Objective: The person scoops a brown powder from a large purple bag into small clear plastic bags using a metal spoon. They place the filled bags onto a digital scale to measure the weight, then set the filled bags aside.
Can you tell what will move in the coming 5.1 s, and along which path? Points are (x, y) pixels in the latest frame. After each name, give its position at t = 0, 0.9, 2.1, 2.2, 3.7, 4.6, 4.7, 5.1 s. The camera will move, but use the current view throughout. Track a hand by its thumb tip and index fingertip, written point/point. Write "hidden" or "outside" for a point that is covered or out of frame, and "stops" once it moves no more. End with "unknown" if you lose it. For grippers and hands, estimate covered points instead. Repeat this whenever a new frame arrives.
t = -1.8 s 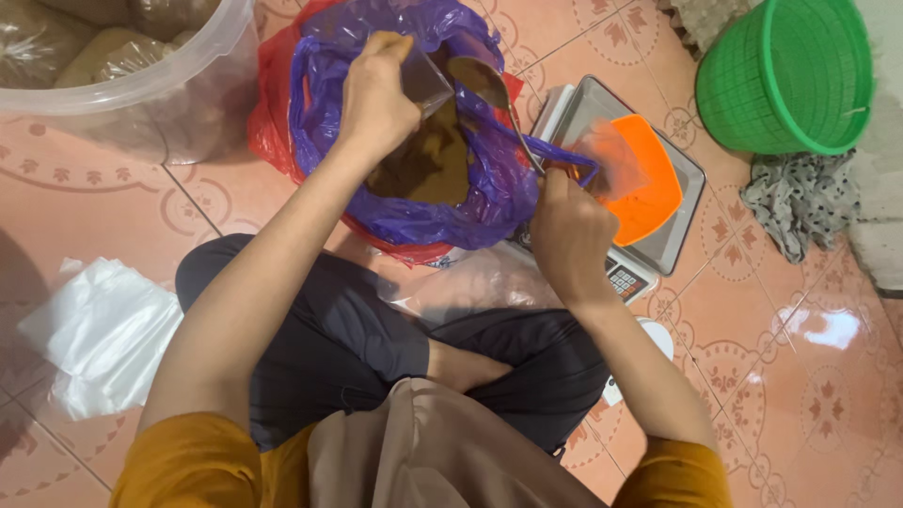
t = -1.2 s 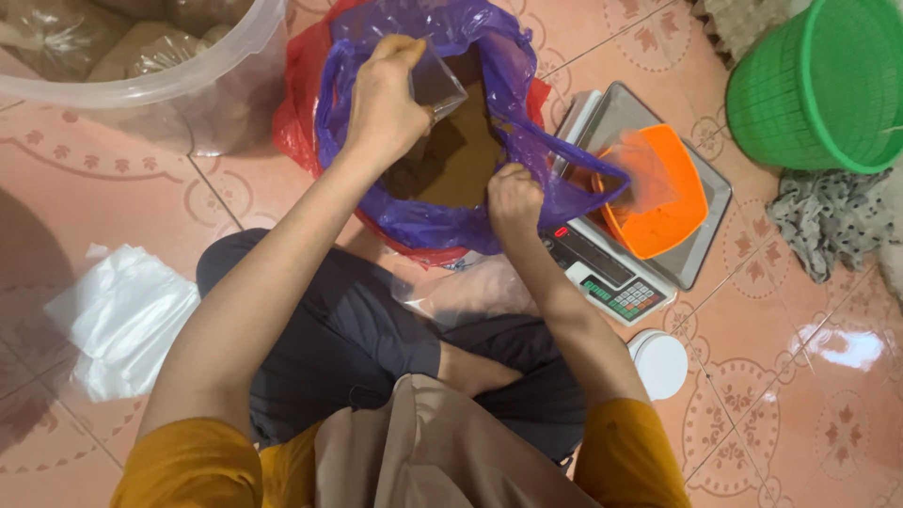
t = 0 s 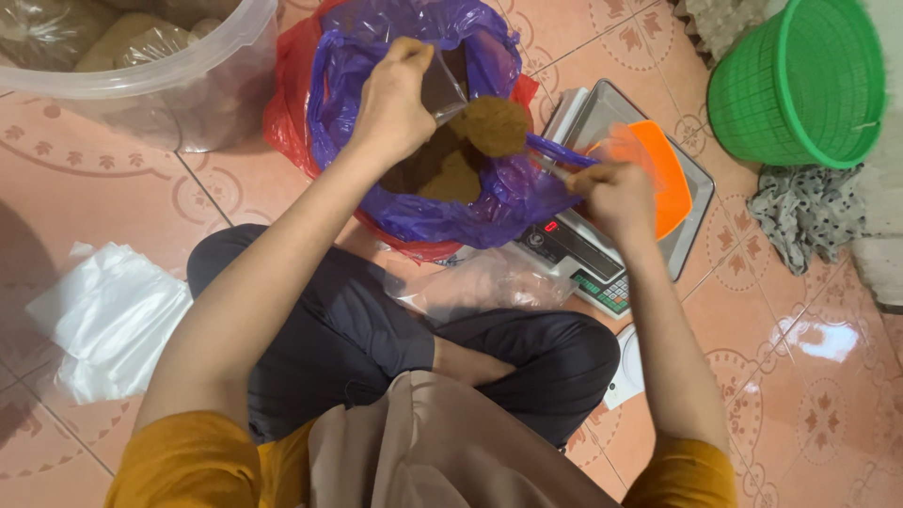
metal spoon: (528, 147) (504, 128) (496, 227) stops
small clear plastic bag with brown powder: (442, 90) (455, 118) (470, 99) (470, 101) (763, 172) (710, 200) (711, 200) (673, 190)
left hand: (429, 101)/(431, 47) (456, 130)/(463, 68) (460, 119)/(469, 53) (463, 123)/(476, 59) (423, 162)/(416, 152) (511, 290)/(520, 261) (496, 304)/(498, 286) (437, 321)/(452, 298)
right hand: (578, 181)/(573, 183) (538, 142)/(554, 146) (501, 108)/(492, 135) (490, 84)/(488, 120) outside (825, 180)/(809, 193) (822, 179)/(805, 187) (743, 175)/(728, 186)

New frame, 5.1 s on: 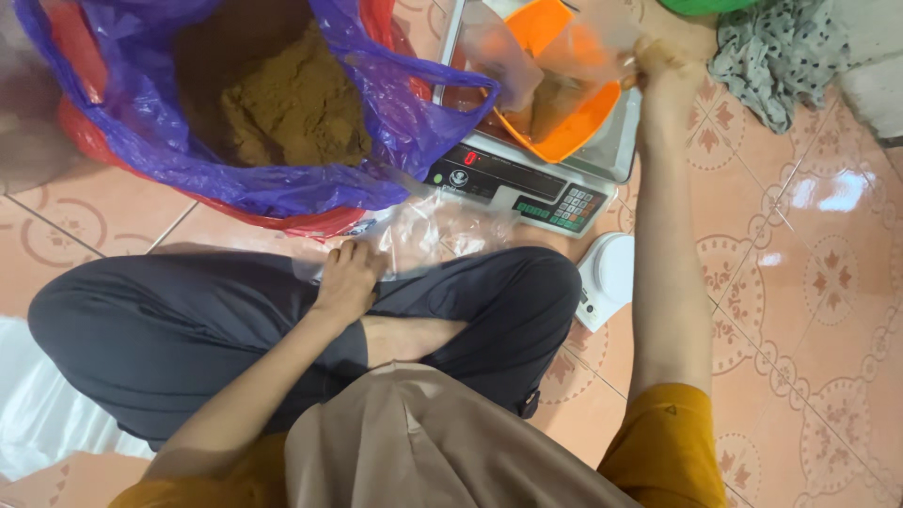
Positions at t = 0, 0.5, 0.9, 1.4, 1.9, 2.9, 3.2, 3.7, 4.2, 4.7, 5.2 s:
metal spoon: (395, 175) (395, 175) (395, 175) (395, 175) (395, 175) (395, 175) (385, 161) (357, 133) (376, 107) (386, 106) (450, 107)
small clear plastic bag with brown powder: (576, 78) (588, 59) stops
small empty clear plastic bag: (412, 240) (410, 239) (407, 242) (409, 270) (419, 252) (405, 297) (379, 292) (371, 290) (367, 287) (368, 289) (385, 288)
left hand: (370, 290)/(380, 262) (395, 265)/(394, 259) (365, 261)/(366, 247) (376, 329)/(393, 290) (322, 295)/(330, 283) (350, 304)/(340, 294) (329, 315)/(322, 303) (314, 338)/(335, 312) (322, 319)/(323, 281) (330, 322)/(330, 286) (354, 320)/(357, 282)
right hand: (647, 36)/(634, 55) (439, 274)/(444, 231) (404, 281)/(409, 246) (447, 263)/(430, 237) (514, 251)/(510, 227) (435, 279)/(436, 270) (404, 172)/(412, 156) (385, 135)/(386, 127) (425, 131)/(434, 117) (442, 138)/(449, 126) (526, 152)/(533, 138)

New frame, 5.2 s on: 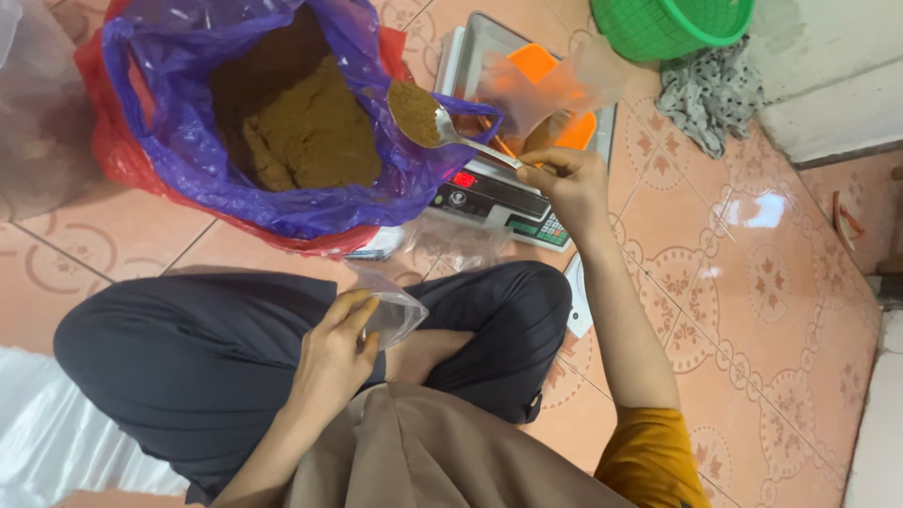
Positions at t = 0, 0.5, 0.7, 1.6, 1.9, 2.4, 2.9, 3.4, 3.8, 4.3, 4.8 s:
metal spoon: (454, 137) (647, 112) (649, 110) (616, 82) (635, 79) (646, 82) (657, 86) (412, 132) (353, 180) (426, 138) (640, 92)
right hand: (523, 174)/(527, 162) (695, 158)/(697, 149) (701, 149)/(705, 140) (641, 134)/(648, 134) (671, 129)/(671, 129) (688, 143)/(680, 144) (697, 138)/(697, 144) (487, 166)/(477, 161) (396, 188)/(396, 185) (499, 163)/(500, 160) (697, 137)/(696, 132)

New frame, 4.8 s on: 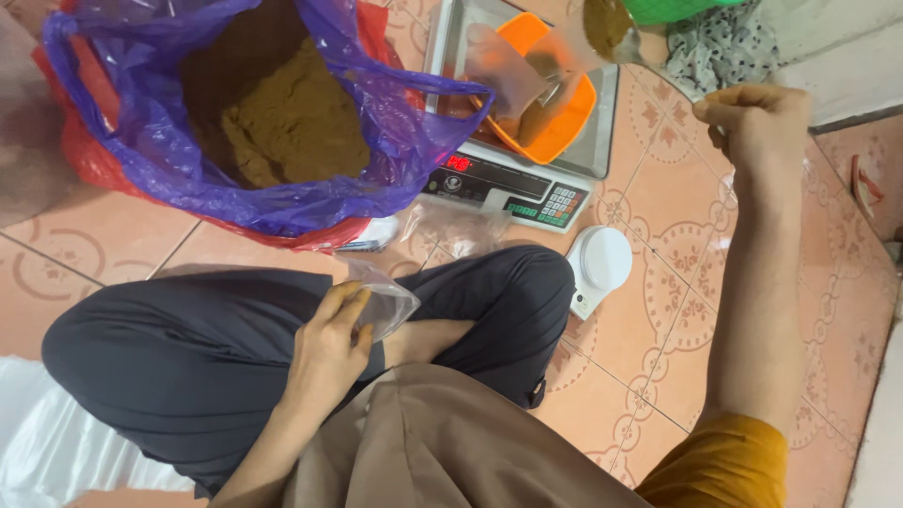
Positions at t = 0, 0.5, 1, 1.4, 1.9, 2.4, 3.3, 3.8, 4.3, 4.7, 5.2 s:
metal spoon: (641, 61) (643, 60) (639, 51) (660, 42) (352, 167) (356, 130) (681, 44) (708, 73) (698, 134) (702, 122) (684, 111)
small clear plastic bag with brown powder: (562, 73) (562, 73) (562, 73) (562, 73) (562, 73) (562, 73) (562, 73) (562, 73) (535, 84) (550, 88) (566, 89)
small empty clear plastic bag: (384, 299) (382, 295) (381, 298) (382, 298) (378, 305) (373, 303) (393, 304) (403, 275) (421, 258) (436, 244) (436, 244)
left hand: (367, 326)/(366, 290) (367, 323)/(363, 287) (366, 324)/(363, 288) (367, 325)/(363, 289) (361, 332)/(360, 293) (358, 331)/(355, 293) (379, 331)/(377, 293) (413, 276)/(408, 256) (594, 10)/outside (576, 33)/(573, 25) (576, 74)/(561, 60)
right hand: (702, 107)/(701, 102) (682, 93)/(691, 88) (663, 111)/(670, 102) (664, 98)/(669, 102) (393, 176)/(393, 167) (429, 149)/(427, 143) (738, 95)/(731, 89) (745, 133)/(744, 130) (766, 196)/(759, 188) (757, 183)/(753, 177) (750, 167)/(749, 162)

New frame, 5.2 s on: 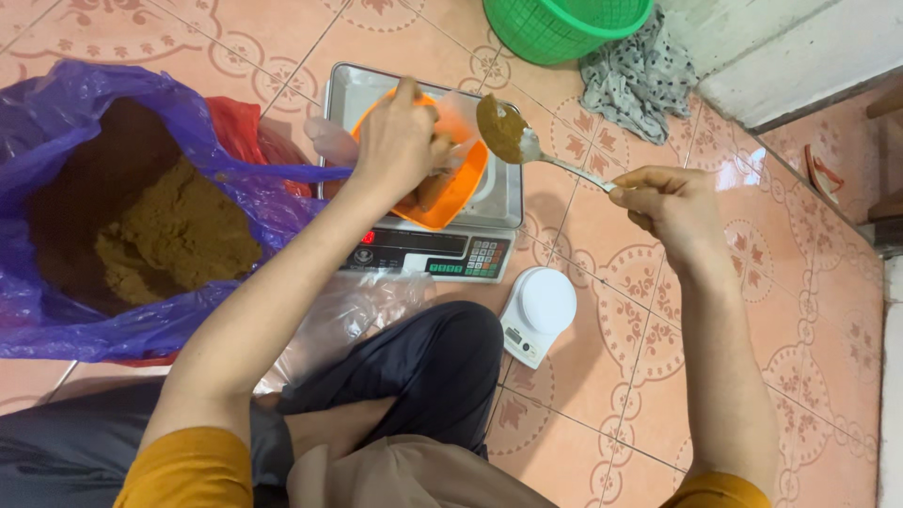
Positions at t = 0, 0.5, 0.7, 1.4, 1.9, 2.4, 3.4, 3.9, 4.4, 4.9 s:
metal spoon: (542, 157) (535, 136) (531, 129) (509, 127) (482, 122) (499, 128) (297, 213) (279, 277) stops
small empty clear plastic bag: (317, 332) (317, 332) (317, 332) (317, 332) (317, 332) (317, 332) (310, 346) (313, 382) (309, 358) (327, 332)
left hand: (443, 140)/(426, 130) (443, 128)/(435, 128) (442, 122)/(425, 112) (454, 141)/(441, 109) (462, 146)/(438, 111) (447, 130)/(444, 107) (299, 357)/(292, 351) (296, 401)/(291, 407) (293, 395)/(291, 386) (317, 380)/(312, 367)
right hand: (616, 197)/(615, 191) (622, 159)/(615, 155) (621, 141)/(613, 136) (589, 115)/(586, 113) (534, 118)/(544, 116) (564, 141)/(569, 135) (380, 218)/(385, 209) (356, 271)/(353, 262) (506, 255)/(519, 232) (497, 250)/(502, 235)

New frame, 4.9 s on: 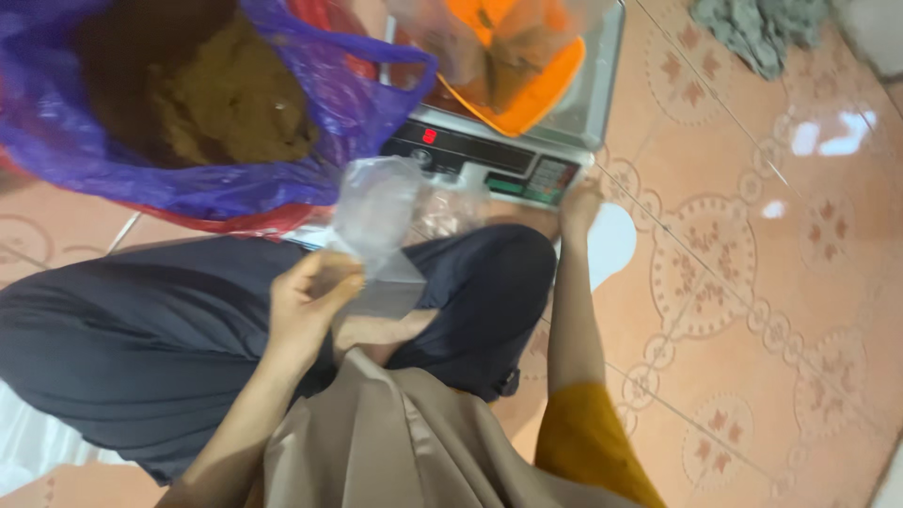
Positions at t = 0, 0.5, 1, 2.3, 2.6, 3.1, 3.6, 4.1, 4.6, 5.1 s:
metal spoon: (335, 168) (335, 168) (335, 168) hidden hidden hidden hidden hidden (323, 111) (345, 73)
small empty clear plastic bag: (377, 237) (368, 245) (305, 304) (132, 303) (134, 301) (130, 296) (141, 297) outside outside (184, 26)
left hand: (360, 283)/(357, 269) (357, 293)/(332, 242) (327, 368)/(311, 355) (140, 353)/(127, 343) (142, 351)/(130, 341) (143, 345)/(130, 338) (149, 349)/(138, 343) outside (102, 38)/(102, 1) (188, 75)/(205, 57)
right hand: (555, 190)/(564, 174) (422, 242)/(417, 227) (372, 321)/(375, 312) (364, 123)/(356, 99) (372, 106)/(371, 66) (381, 76)/(385, 79) (352, 57)/(356, 56) (352, 119)/(357, 116) (391, 125)/(391, 123) (446, 94)/(443, 100)

